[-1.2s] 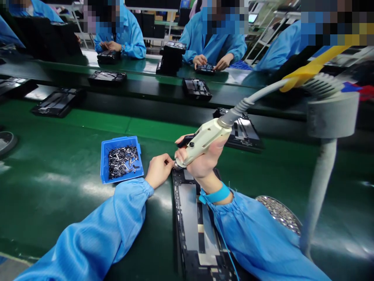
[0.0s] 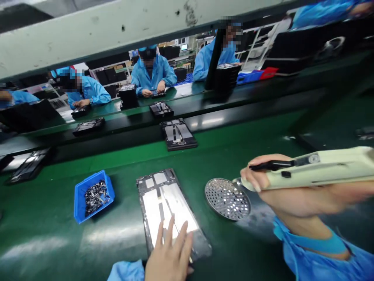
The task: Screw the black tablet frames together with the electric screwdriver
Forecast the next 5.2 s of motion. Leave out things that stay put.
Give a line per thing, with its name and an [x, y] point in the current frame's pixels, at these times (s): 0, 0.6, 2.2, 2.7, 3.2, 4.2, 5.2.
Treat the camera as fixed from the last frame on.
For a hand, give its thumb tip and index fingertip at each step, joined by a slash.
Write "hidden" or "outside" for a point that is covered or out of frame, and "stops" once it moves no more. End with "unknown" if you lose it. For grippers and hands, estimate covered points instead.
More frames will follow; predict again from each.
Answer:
pale green electric screwdriver: [313, 169] [285, 188] [244, 179] [222, 206] [188, 248] [275, 186] [252, 173]
black tablet frame: [169, 215] [105, 150] stops
small metal bracket: hidden hidden hidden hidden [113, 180] [186, 219] [143, 171]
left hand: [193, 268]/[193, 237] [151, 146]/[146, 143] unknown
right hand: outside/[254, 165] [302, 200]/[244, 181] [265, 183]/[221, 179] unknown

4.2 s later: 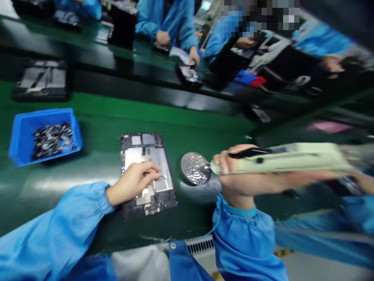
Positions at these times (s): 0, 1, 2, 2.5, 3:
pale green electric screwdriver: [280, 160] [249, 148] hidden [194, 109] [134, 97]
small metal bracket: [162, 177] [126, 123] [129, 134] stops
left hand: [160, 173]/[160, 175] [122, 121]/[119, 121] [123, 138]/[127, 137] [126, 137]/[129, 134] [126, 137]/[129, 138]
right hand: [306, 168]/[235, 156] [273, 154]/[218, 144] unknown

